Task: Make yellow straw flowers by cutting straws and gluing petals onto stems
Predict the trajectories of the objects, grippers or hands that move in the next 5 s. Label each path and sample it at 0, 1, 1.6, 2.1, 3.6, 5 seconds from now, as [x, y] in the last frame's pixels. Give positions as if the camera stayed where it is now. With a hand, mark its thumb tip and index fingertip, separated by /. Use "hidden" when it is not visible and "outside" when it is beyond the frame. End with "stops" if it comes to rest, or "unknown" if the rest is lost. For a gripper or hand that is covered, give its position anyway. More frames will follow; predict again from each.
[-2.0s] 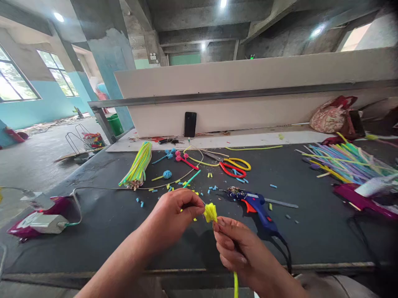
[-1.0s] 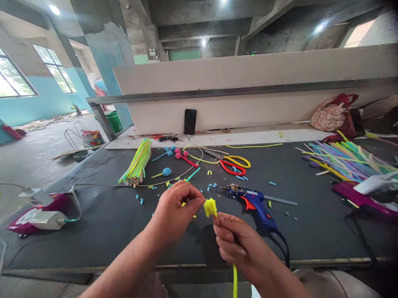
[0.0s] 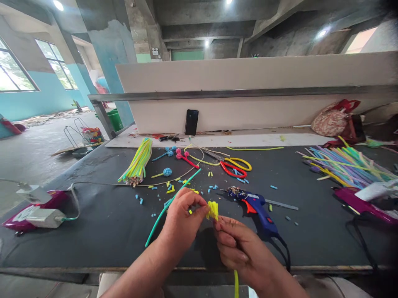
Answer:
yellow pipe-cleaner flower with stem: [213, 211] [215, 209] [209, 214] [184, 243] [188, 263] [188, 267]
left hand: [204, 206]/[206, 211] [190, 196]/[191, 198] [203, 232]/[212, 222] [179, 254]/[184, 246] [180, 273]/[193, 265] [182, 271]/[183, 271]
right hand: [218, 222]/[219, 228] [221, 219]/[222, 226] [210, 223]/[211, 236] [185, 243]/[184, 266] [192, 272]/[182, 259] [189, 261]/[188, 251]

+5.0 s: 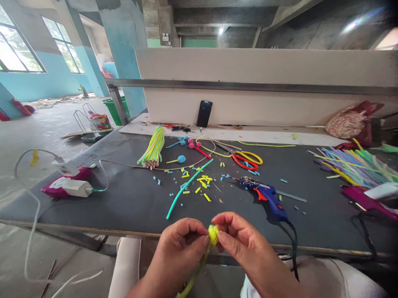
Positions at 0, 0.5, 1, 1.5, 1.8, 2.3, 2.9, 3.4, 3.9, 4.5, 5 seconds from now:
yellow pipe-cleaner flower with stem: [213, 236] [217, 233] [213, 234] [212, 235] [209, 235] [214, 243] [212, 246] [213, 250] [213, 245] [208, 242] [214, 241]
left hand: [206, 239]/[207, 239] [215, 250]/[209, 230] [208, 243]/[209, 240] [212, 239]/[206, 235] [204, 235]/[202, 230] [219, 261]/[207, 241] [214, 248]/[204, 247] [211, 256]/[210, 251] [201, 234]/[199, 230] [213, 250]/[200, 232] [208, 252]/[204, 267]
right hand: [217, 229]/[212, 224] [219, 230]/[217, 226] [214, 230]/[212, 228] [215, 228]/[209, 224] [221, 242]/[209, 219] [218, 242]/[213, 242] [214, 247]/[211, 246] [214, 257]/[205, 252] [216, 245]/[216, 248] [213, 245]/[211, 247] [221, 247]/[215, 221]

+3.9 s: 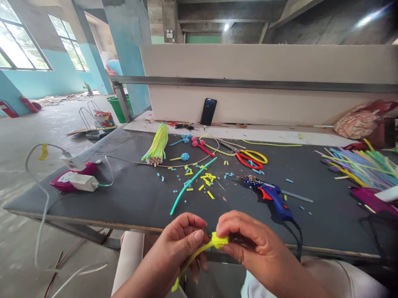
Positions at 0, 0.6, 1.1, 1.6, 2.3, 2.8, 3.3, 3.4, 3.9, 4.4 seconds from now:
yellow pipe-cleaner flower with stem: [218, 241] [212, 238] [219, 237] [224, 214] [215, 158] [194, 148] [199, 153] [199, 154] [187, 130] [175, 126]
left hand: [206, 230]/[204, 226] [218, 245]/[204, 228] [212, 247]/[208, 262] [219, 226]/[211, 231] [218, 165]/[212, 168] [197, 152]/[193, 158] [204, 156]/[198, 165] [205, 157]/[199, 166] [194, 135]/[189, 143] [176, 134]/[173, 138]
right hand: [221, 241]/[221, 244] [217, 241]/[216, 243] [225, 243]/[220, 218] [238, 218]/[228, 201] unknown

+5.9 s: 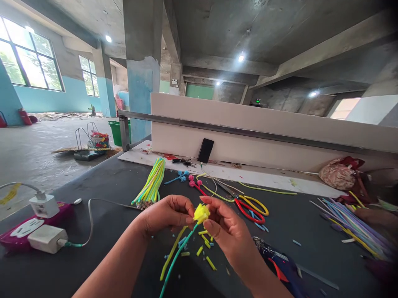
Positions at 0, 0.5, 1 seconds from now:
yellow pipe-cleaner flower with stem: [201, 214] [205, 224] [209, 225]
left hand: [195, 222]/[192, 219] [198, 232]/[196, 229] [204, 223]/[199, 224]
right hand: [203, 219]/[201, 201] [204, 229]/[201, 224] [204, 224]/[205, 227]

